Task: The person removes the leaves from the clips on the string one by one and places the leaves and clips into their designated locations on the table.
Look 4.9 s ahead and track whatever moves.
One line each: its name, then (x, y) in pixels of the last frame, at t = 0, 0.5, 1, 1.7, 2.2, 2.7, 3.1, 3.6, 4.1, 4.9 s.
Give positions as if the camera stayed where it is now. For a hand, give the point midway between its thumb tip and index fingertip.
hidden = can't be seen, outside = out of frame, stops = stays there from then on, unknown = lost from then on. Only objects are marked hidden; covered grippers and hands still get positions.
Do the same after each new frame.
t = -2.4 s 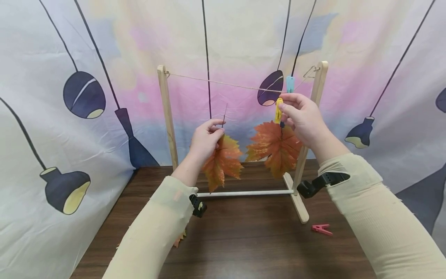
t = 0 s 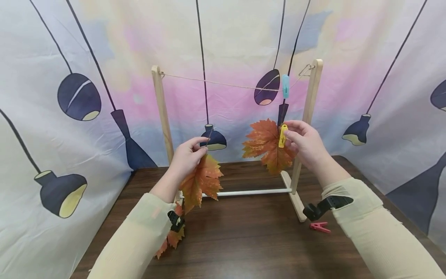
yellow clothespin: (282, 136) (283, 142) (285, 145) (291, 152) (294, 163) (296, 172) (299, 177) (301, 187) (302, 196) (307, 207)
orange maple leaf: (203, 179) (196, 184) (187, 191) (179, 201) (174, 209) (170, 215) (169, 217) (169, 220) (167, 225) (168, 228)
left hand: (202, 143) (198, 148) (193, 153) (188, 161) (182, 168) (182, 175) (183, 182) (185, 189) (184, 195) (186, 201)
right hand: (277, 127) (279, 133) (282, 137) (287, 146) (292, 158) (295, 167) (298, 173) (299, 184) (300, 193) (307, 205)

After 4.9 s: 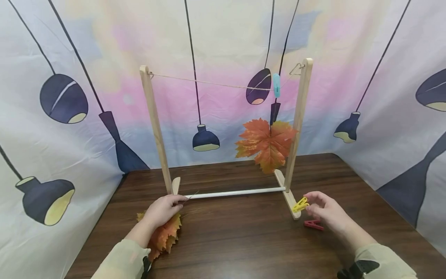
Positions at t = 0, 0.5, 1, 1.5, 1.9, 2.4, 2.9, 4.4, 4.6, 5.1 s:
yellow clothespin: (301, 205) (306, 209) (311, 214) (313, 224) (314, 230) (315, 233) stops
orange maple leaf: (161, 232) (161, 231) (163, 230) (168, 227) (173, 227) (173, 226) (176, 225) (179, 228) stops
left hand: (179, 203) (180, 206) (181, 209) (182, 211) (182, 212) (183, 211) (183, 210) (179, 187) (180, 184) (186, 176)
right hand: (301, 204) (305, 208) (311, 214) (313, 223) (314, 228) (317, 235) (317, 236) (321, 219) (320, 213) (320, 198)

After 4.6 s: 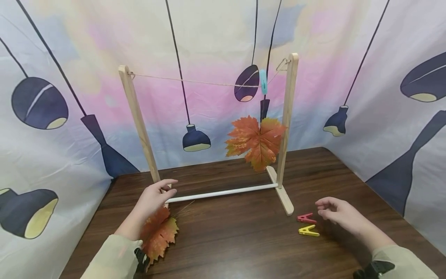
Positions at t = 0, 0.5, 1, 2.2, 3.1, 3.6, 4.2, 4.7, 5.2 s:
left hand: (170, 186) (176, 178) (180, 174) (197, 157) (207, 144) (218, 139) (229, 134) (238, 131) (248, 127)
right hand: (312, 208) (311, 193) (309, 185) (304, 162) (299, 143) (294, 135) (294, 123) (287, 110) (282, 100)

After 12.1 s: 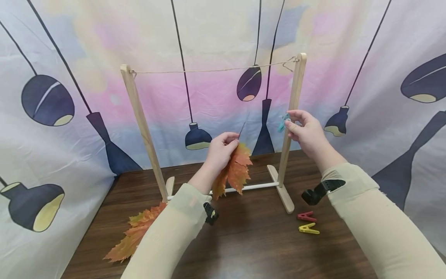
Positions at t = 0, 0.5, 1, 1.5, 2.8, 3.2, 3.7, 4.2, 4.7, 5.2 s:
light blue clothespin: (284, 123) (286, 136) (288, 141) (288, 144) (287, 160) (289, 166) (288, 170) (291, 175) (295, 183) (297, 189)
orange maple leaf: (234, 170) (228, 174) (220, 178) (214, 183) (203, 193) (196, 198) (191, 203) (184, 209) (175, 216) (165, 224)
left hand: (234, 138) (227, 144) (220, 148) (214, 153) (204, 164) (199, 169) (196, 174) (191, 179) (183, 183) (174, 190)
right hand: (280, 117) (283, 130) (287, 135) (286, 137) (285, 154) (287, 161) (287, 166) (290, 171) (294, 180) (296, 187)

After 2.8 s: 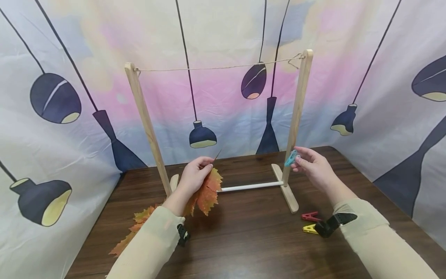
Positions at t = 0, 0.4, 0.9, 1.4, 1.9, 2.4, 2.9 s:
light blue clothespin: (291, 159) (293, 165) (292, 169) (296, 175) (300, 182) (302, 188) (302, 192)
orange maple leaf: (206, 191) (199, 196) (194, 201) (187, 207) (179, 214) (169, 222) (164, 226)
left hand: (207, 163) (203, 167) (199, 172) (194, 177) (186, 181) (177, 188) (171, 195)
right hand: (290, 153) (292, 160) (292, 166) (295, 171) (299, 180) (301, 186) (301, 190)

